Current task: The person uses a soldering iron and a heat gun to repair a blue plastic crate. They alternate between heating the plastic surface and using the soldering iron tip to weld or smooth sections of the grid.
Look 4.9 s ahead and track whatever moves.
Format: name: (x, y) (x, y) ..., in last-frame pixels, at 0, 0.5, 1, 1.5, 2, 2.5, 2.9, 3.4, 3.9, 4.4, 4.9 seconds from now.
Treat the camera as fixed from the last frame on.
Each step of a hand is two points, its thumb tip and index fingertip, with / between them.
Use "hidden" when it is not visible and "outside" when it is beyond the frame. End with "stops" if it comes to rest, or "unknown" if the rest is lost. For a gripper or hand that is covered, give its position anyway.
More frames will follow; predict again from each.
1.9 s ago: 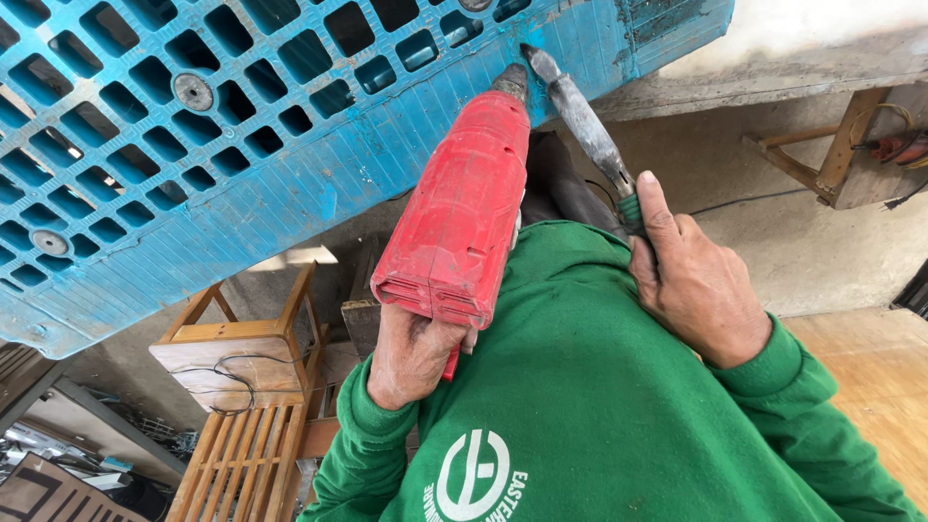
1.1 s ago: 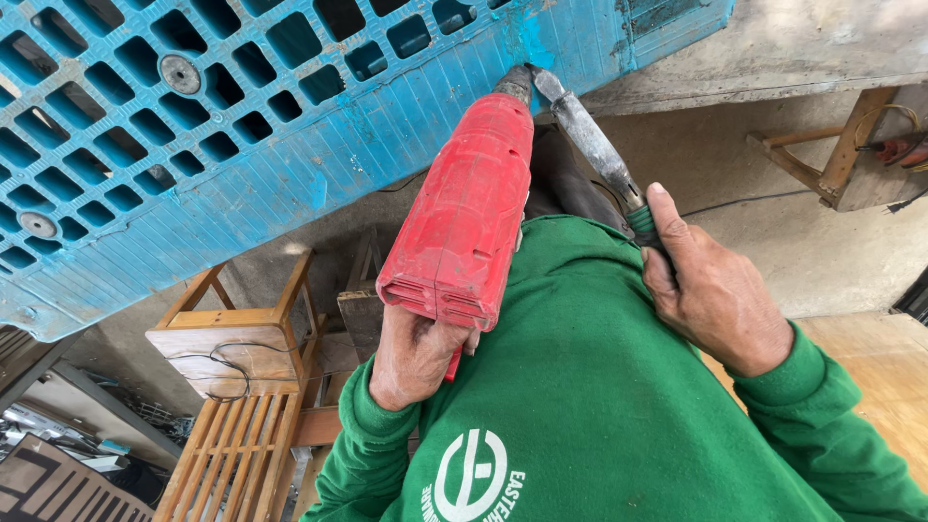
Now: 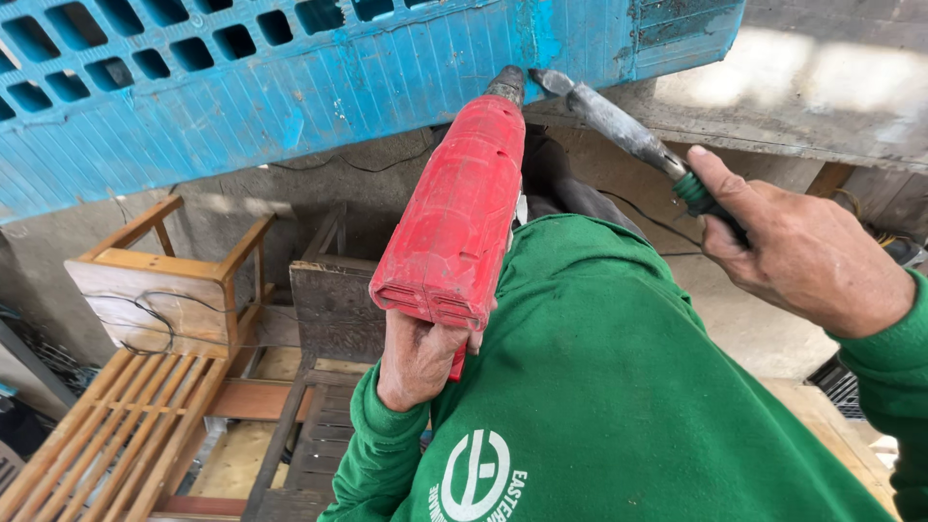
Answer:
red heat gun: (457, 203) (468, 199) (471, 198) (457, 197) (452, 190) (453, 137) (442, 91) (456, 72) (447, 55) (426, 65) (586, 20)
soldering iron with green and black handle: (664, 160) (654, 167) (655, 150) (660, 142) (631, 88) (726, 10) (772, 43) (733, 39) (706, 65) (705, 74) outside
left hand: (471, 311)/(478, 298) (482, 311)/(483, 302) (482, 308)/(486, 301) (477, 308)/(483, 298) (475, 297)/(490, 287) (468, 254)/(469, 241) (408, 180)/(426, 155) (396, 144)/(410, 128) (390, 132)/(408, 120) (406, 158)/(424, 114) (589, 163)/(581, 98)
right hand: (710, 230)/(701, 145) (692, 238)/(687, 152) (692, 222)/(694, 140) (715, 210)/(701, 129) (694, 155)/(673, 66) (769, 102)/(783, 0) (834, 101)/(820, 36) (824, 91)/(804, 6) (778, 116)/(774, 55) (775, 140)/(772, 71) (844, 23)/outside

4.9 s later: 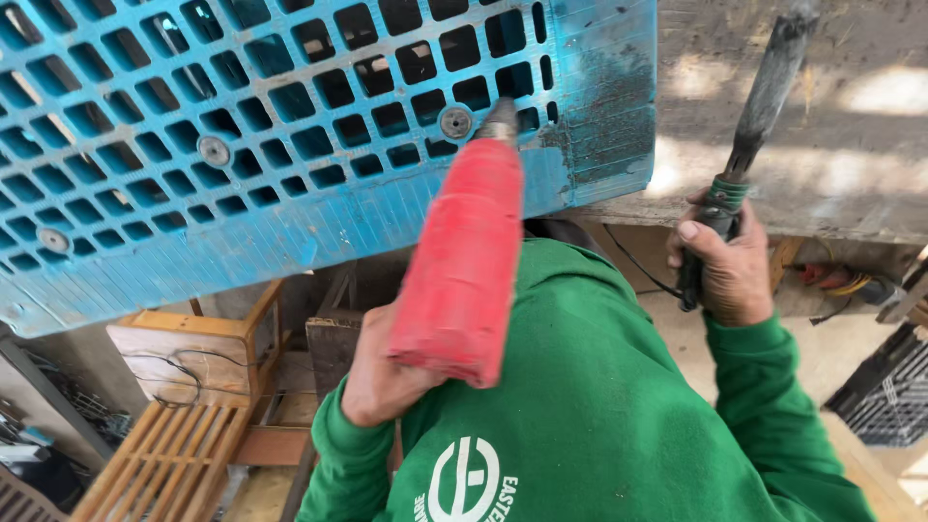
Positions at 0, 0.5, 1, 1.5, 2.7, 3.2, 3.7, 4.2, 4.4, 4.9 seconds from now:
red heat gun: (463, 254) (660, 208) (612, 196) (534, 141) (465, 47) (465, 53) (544, 15) (728, 47) (833, 84) outside
soldering iron with green and black handle: (742, 152) (746, 161) (730, 156) (635, 68) outside outside outside (864, 112) outside outside
left hand: (467, 363)/(460, 312) (630, 334)/(620, 254) (607, 324)/(585, 251) (552, 244)/(500, 182) (485, 105)/(412, 56) (481, 95)/(419, 34) (549, 91)/outside (776, 124)/(760, 46) (872, 155)/(883, 85) outside
right hand: (687, 227)/(699, 202) (698, 228)/(709, 201) (680, 231)/(690, 207) (594, 155)/(610, 122) (542, 27)/outside outside outside (808, 165)/(826, 155) (910, 254)/outside outside

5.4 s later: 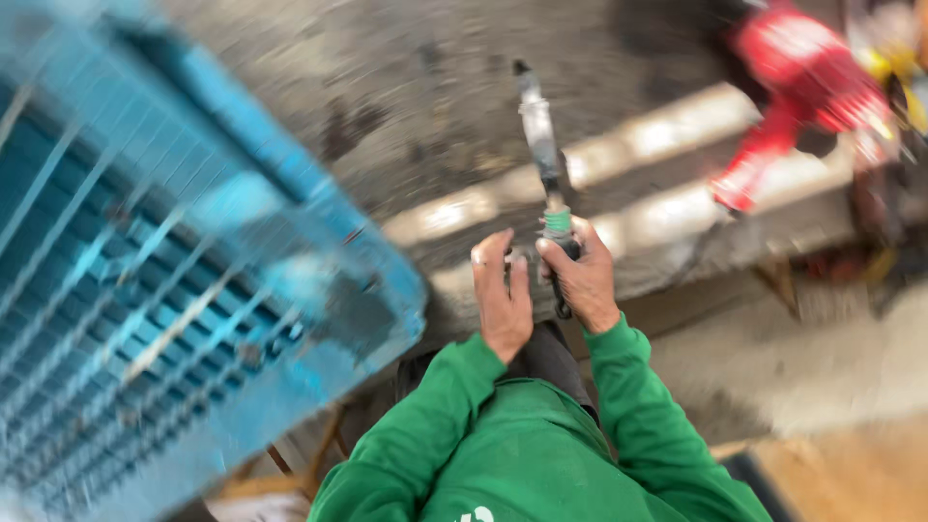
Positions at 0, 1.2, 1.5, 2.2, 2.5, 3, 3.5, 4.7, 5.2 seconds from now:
soldering iron with green and black handle: (552, 191) (171, 191) (209, 235) (302, 438) (293, 361) (228, 275) (169, 259) (292, 306) (297, 323)
large blue plastic grid crate: (130, 290) (76, 461) (105, 472) (183, 438) (194, 442) (226, 422) (215, 398) (157, 386) (157, 386)
left hand: (520, 261)/(511, 233) (176, 236)/(116, 265) (216, 272)/(152, 294) (239, 434)/(212, 432) (234, 436)/(209, 438) (321, 395)/(275, 413) (298, 401)/(263, 419) (101, 285)/(86, 290) (168, 256)/(161, 255)
right hand: (542, 245)/(551, 224) (191, 229)/(182, 211) (228, 276)/(220, 248) (329, 476)/(330, 457) (323, 400)/(329, 385) (257, 303)/(256, 286) (203, 292)/(204, 273) (303, 352)/(316, 324) (304, 372)/(320, 339)

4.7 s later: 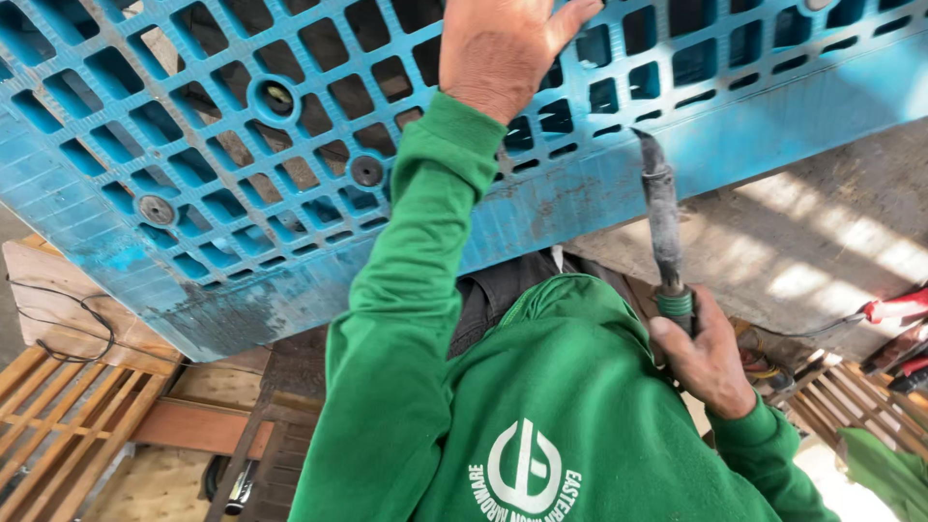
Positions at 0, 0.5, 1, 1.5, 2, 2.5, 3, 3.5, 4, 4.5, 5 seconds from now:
soldering iron with green and black handle: (668, 268) (640, 275) (585, 244) (492, 207) (485, 210) (493, 200) (497, 196) (500, 187) (496, 195) (497, 194) (502, 182)
left hand: (585, 7)/outside (563, 20)/(563, 10) unknown
right hand: (654, 321)/(663, 300) (621, 326)/(642, 308) (591, 307)/(585, 295) (481, 287)/(465, 256) (614, 126)/(625, 88) (613, 121)/(624, 86) stops

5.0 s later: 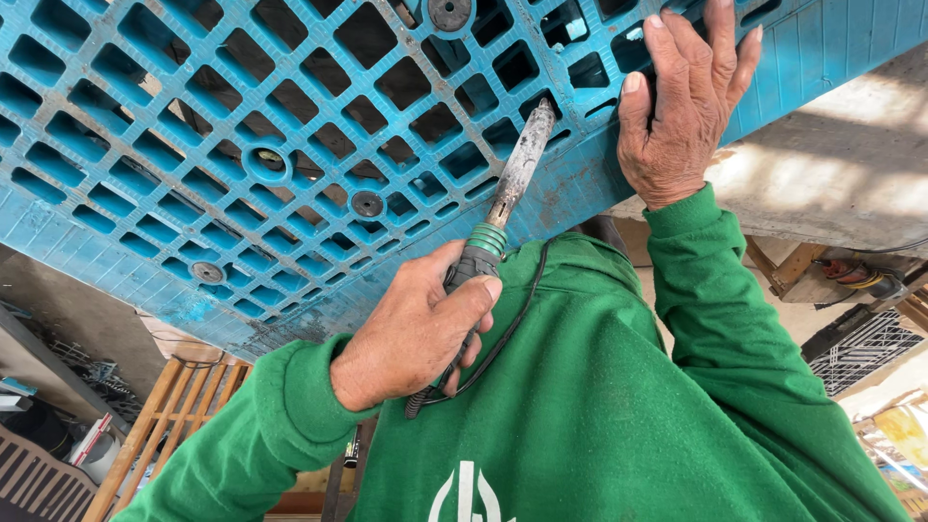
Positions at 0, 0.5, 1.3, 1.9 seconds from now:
soldering iron with green and black handle: (499, 212) (496, 228) (499, 224) (553, 189)
left hand: (497, 292)/(495, 292) (487, 309)/(493, 303) (493, 306)/(497, 296) (557, 298)/(511, 200)
right hand: (633, 77)/(648, 25) (634, 74)/(651, 23) (635, 68)/(651, 16) (567, 253)/(546, 213)

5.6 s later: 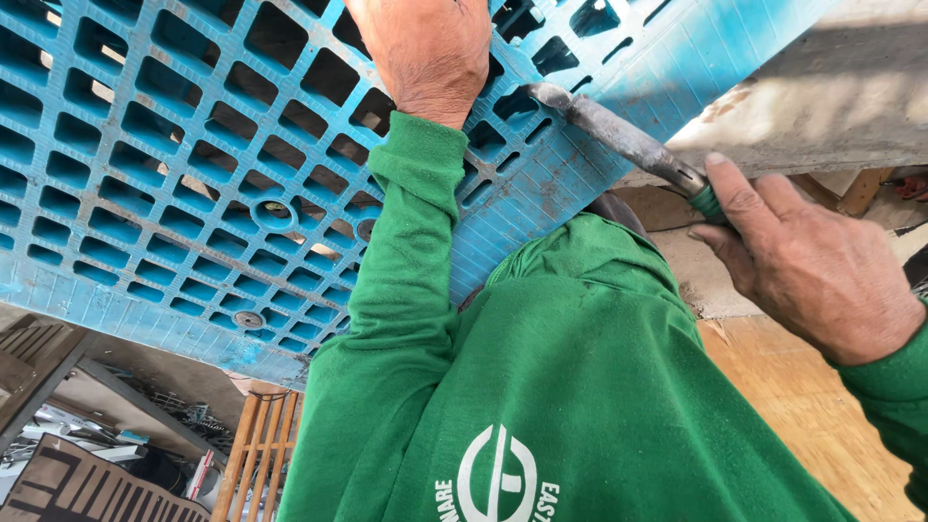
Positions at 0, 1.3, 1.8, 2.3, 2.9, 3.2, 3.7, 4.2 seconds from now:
soldering iron with green and black handle: (674, 171) (642, 182) (633, 188) (711, 194) (883, 195) outside outside outside
right hand: (704, 246)/(722, 163) (662, 251)/(685, 173) (651, 258)/(680, 186) (707, 264)/(748, 192) (846, 259)/(888, 204) outside outside outside

